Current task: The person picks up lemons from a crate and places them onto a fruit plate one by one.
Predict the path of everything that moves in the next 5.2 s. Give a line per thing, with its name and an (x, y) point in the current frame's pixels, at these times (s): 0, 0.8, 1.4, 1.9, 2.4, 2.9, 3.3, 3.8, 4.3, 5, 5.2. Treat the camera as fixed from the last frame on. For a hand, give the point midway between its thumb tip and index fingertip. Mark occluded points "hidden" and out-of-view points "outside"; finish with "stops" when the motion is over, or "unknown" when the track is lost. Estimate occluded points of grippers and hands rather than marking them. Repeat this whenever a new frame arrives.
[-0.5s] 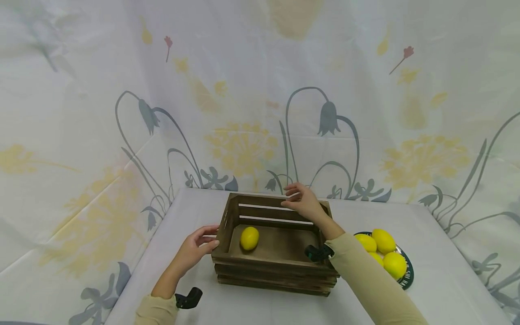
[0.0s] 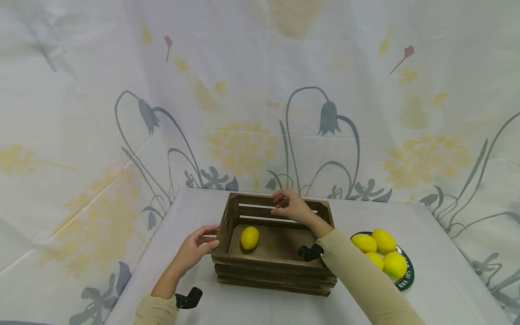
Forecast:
yellow lemon: (249, 238) (249, 238) (249, 238) (258, 243) (261, 238) (252, 221) (253, 210) (269, 197) (291, 196) (323, 202) (332, 206)
right hand: (274, 204) (261, 223) (256, 235) (261, 245) (262, 241) (252, 224) (254, 212) (269, 199) (289, 198) (322, 204) (331, 207)

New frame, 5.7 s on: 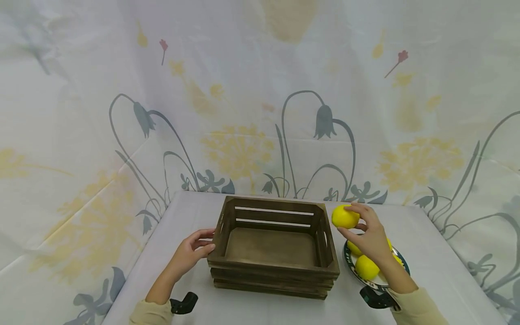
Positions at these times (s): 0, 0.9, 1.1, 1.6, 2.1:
yellow lemon: (345, 217) (374, 240) (378, 246) (386, 266) (387, 278)
right hand: (344, 219) (371, 240) (374, 245) (382, 262) (385, 274)

